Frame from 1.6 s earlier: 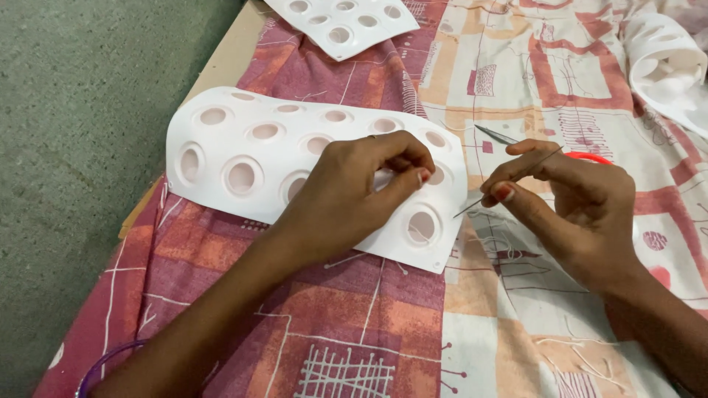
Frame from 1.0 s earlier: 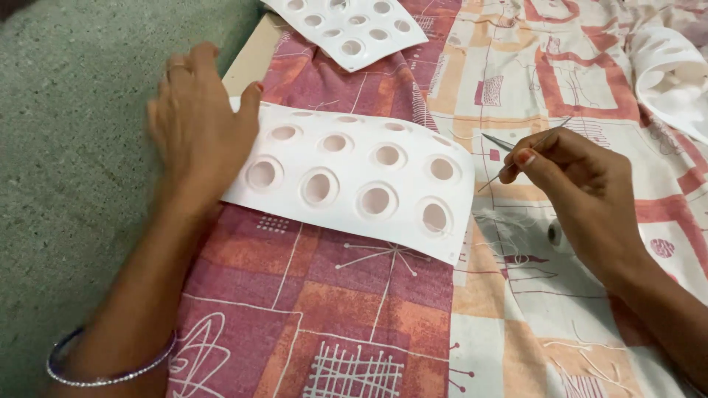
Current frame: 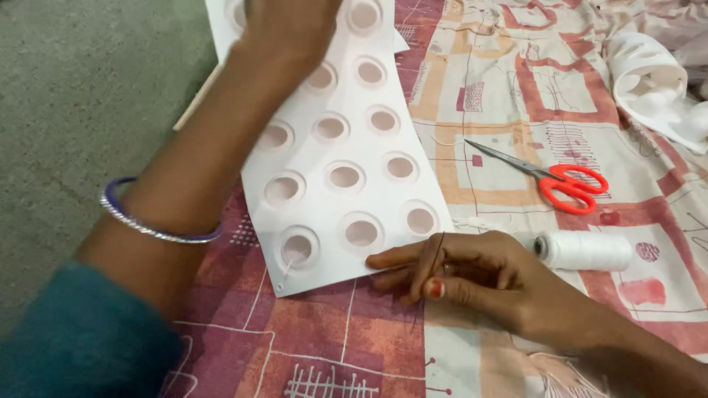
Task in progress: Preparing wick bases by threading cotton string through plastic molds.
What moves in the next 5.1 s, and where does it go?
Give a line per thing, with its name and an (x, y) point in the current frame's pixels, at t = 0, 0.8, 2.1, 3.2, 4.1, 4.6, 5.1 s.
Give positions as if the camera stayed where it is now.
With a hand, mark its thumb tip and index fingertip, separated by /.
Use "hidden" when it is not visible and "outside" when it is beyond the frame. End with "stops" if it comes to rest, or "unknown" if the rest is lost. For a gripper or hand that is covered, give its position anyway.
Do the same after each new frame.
white silicone candle mold: (330, 133) (337, 163) stops
long metal needle: (428, 282) (504, 179) (446, 225) (422, 212) (431, 226) (443, 226) (444, 236)
white cotton wick string: hidden hidden hidden (515, 272) (456, 265) (465, 255) (470, 254)
left hand: (334, 30)/outside (507, 178)/(532, 159) (450, 257)/(439, 251) (424, 230)/(422, 236) (443, 238)/(430, 243) (434, 231)/(428, 245) (433, 247)/(432, 251)
right hand: (431, 286)/(418, 300) (536, 167)/(517, 163) (468, 270)/(460, 262) (525, 263)/(530, 251) (461, 259)/(454, 233) (472, 241)/(467, 235) (472, 240)/(466, 242)

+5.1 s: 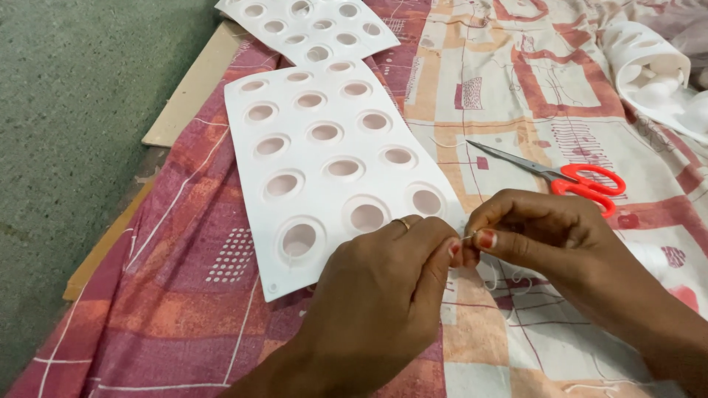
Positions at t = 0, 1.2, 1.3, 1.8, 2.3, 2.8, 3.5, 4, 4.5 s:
long metal needle: (460, 239) (456, 242) (455, 243) (454, 241) (452, 244) (455, 242) (516, 176) (530, 172) (505, 288)
white cotton wick string: (482, 254) (484, 261) (483, 261) (482, 260) (473, 253) (463, 253) (559, 225) (661, 190) (614, 366)
left hand: (448, 251)/(447, 255) (428, 263)/(438, 253) (430, 263)/(438, 252) (430, 264)/(437, 251) (428, 271)/(436, 250) (426, 276)/(435, 257) (374, 144)/(383, 130) (387, 207)/(362, 201) (362, 202)/(366, 211)
right hand: (485, 239)/(477, 242) (480, 242)/(474, 243) (477, 244)/(472, 243) (481, 244)/(470, 240) (480, 246)/(468, 237) (492, 231)/(480, 228) (587, 187)/(578, 181) (628, 180)/(604, 180) (593, 327)/(554, 304)

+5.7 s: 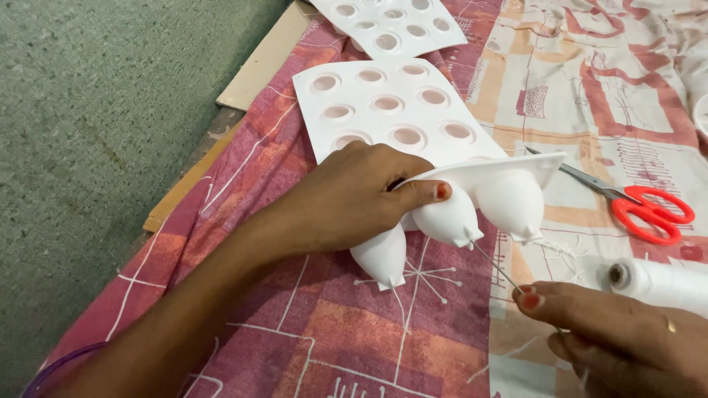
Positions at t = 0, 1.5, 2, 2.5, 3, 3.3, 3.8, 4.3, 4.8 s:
white silicone candle mold: (409, 155) (402, 159) (405, 168) (413, 169) stops
long metal needle: (517, 286) (453, 208) (488, 217) (494, 254) (534, 243) (512, 286) (494, 297) (630, 247) (640, 234)
white cotton wick string: (584, 376) (463, 305) (447, 295) (454, 301) (454, 301) (454, 301) (461, 292) (467, 284) (473, 276)
left hand: (443, 192)/(426, 205) (452, 210)/(444, 187) (486, 213)/(476, 177) (497, 273)/(509, 197) (469, 293)/(502, 221) (462, 277)/(482, 225) (443, 252)/(454, 258) (429, 273)/(430, 272) (469, 260)/(466, 260)
right hand: (564, 334)/(547, 307) (528, 276)/(543, 236) (507, 291)/(503, 236) (517, 269)/(501, 250) (570, 245)/(548, 240) (548, 305)/(535, 287) (534, 332)/(519, 314) (663, 246)/(642, 235) (674, 232)/(646, 220)

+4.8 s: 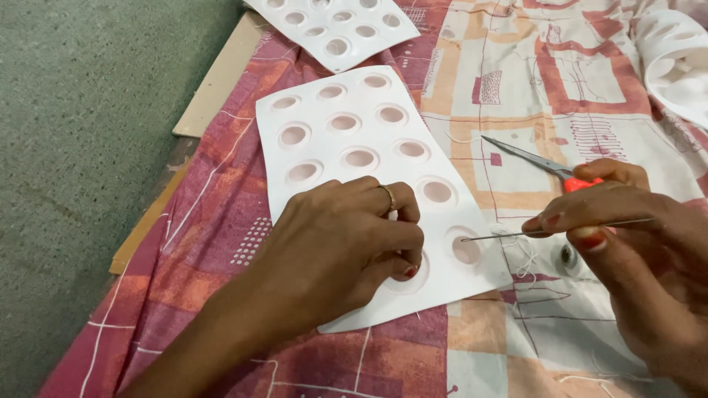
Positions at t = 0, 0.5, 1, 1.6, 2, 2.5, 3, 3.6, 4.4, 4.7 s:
white silicone candle mold: (368, 182) (368, 182) (368, 182) (368, 182) (372, 176) (354, 170) (334, 166) stops
long metal needle: (555, 230) (540, 217) (490, 227) (448, 175) (367, 151) (281, 126) (210, 105) (450, 216) (438, 209) (435, 211)
white cotton wick string: (416, 282) (405, 253) (405, 253) (405, 253) (405, 253) (405, 253) (405, 253) hidden hidden hidden
white cotton wick string: hidden hidden hidden hidden hidden hidden (523, 235) (467, 255) (476, 210) (456, 222)
bunch of cut white strings: (515, 243) (515, 243) (515, 243) (515, 243) (515, 243) (509, 221) (509, 215) (459, 253) (496, 195) (481, 196)
left hand: (405, 270)/(402, 271) (404, 215)/(412, 206) (464, 244)/(467, 221) (425, 184)/(434, 223) (250, 117)/(249, 136) (248, 104)/(265, 113) (242, 77)/(243, 86) (416, 248)/(445, 227) (431, 242)/(432, 238) (432, 244)/(427, 242)
right hand: (583, 227)/(560, 216) (566, 213)/(551, 201) (526, 231)/(521, 221) (531, 181)/(533, 168) (518, 210)/(526, 201) (524, 221)/(525, 214) (517, 209)/(523, 202) (490, 265)/(484, 239) (527, 201)/(532, 173) (510, 205)/(497, 180)

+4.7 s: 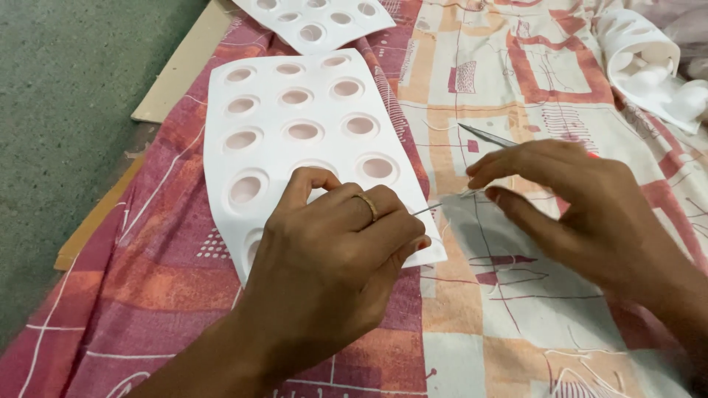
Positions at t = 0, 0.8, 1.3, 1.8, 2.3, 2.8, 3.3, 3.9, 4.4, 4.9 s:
long metal needle: (420, 211) (433, 211) (452, 221) (451, 233) (448, 237) (445, 237) (443, 236) (445, 233) (455, 232) (488, 196)
white cotton wick string: (442, 223) (462, 259) (488, 226) (475, 230) (477, 231) (476, 233) (473, 228) (469, 224) (465, 229) (489, 222)
bunch of cut white strings: (465, 196) (483, 190) stops
left hand: (417, 247)/(413, 244) (431, 244)/(425, 237) (432, 234)/(447, 188) (437, 252)/(437, 239) (435, 254)/(434, 240) (432, 252)/(431, 241) (430, 251)/(430, 241) (424, 248)/(430, 235) (428, 254)/(427, 241) (434, 233)/(430, 219)
right hand: (494, 205)/(481, 180) (466, 247)/(459, 230) (504, 228)/(489, 224) (488, 234)/(473, 234) (490, 235)/(475, 231) (491, 234)/(475, 231) (486, 230)/(470, 227) (481, 234)/(467, 223) (494, 216)/(482, 214) (516, 197)/(503, 191)

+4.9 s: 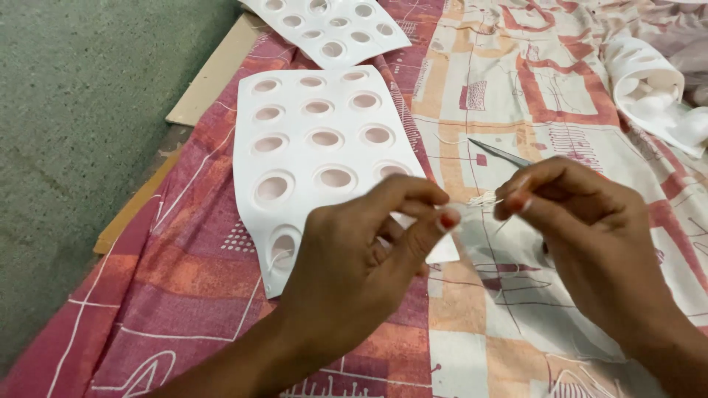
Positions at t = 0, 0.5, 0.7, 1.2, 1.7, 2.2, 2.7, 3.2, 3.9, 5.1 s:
white silicone candle mold: (332, 168) (329, 164) (322, 162) (322, 163) (318, 163) (312, 162) (310, 161) (311, 158) (313, 170) (323, 178)
long metal needle: (498, 201) (613, 154) (552, 203) (494, 240) (485, 246) (462, 241) (435, 225) (434, 221) (395, 203) (446, 282)
white cotton wick string: (498, 226) (607, 232) (580, 263) (542, 291) (527, 300) (447, 292) (442, 278) (446, 268) (432, 285) (430, 293)
left hand: (449, 230)/(444, 218) (408, 198)/(400, 190) (372, 169)/(373, 177) (364, 164)/(368, 177) (361, 167)/(367, 176) (364, 170)/(368, 160) (373, 163)/(371, 161) (370, 184)/(373, 158) (393, 203)/(386, 180) (466, 246)/(445, 180)
right hand: (524, 203)/(512, 197) (665, 162)/(654, 169) (652, 196)/(641, 195) (592, 263)/(593, 235) (546, 279)/(543, 251) (496, 287)/(486, 272) (455, 245)/(466, 246) (465, 242)/(468, 235) (441, 278)/(443, 209) (440, 256)/(431, 231)

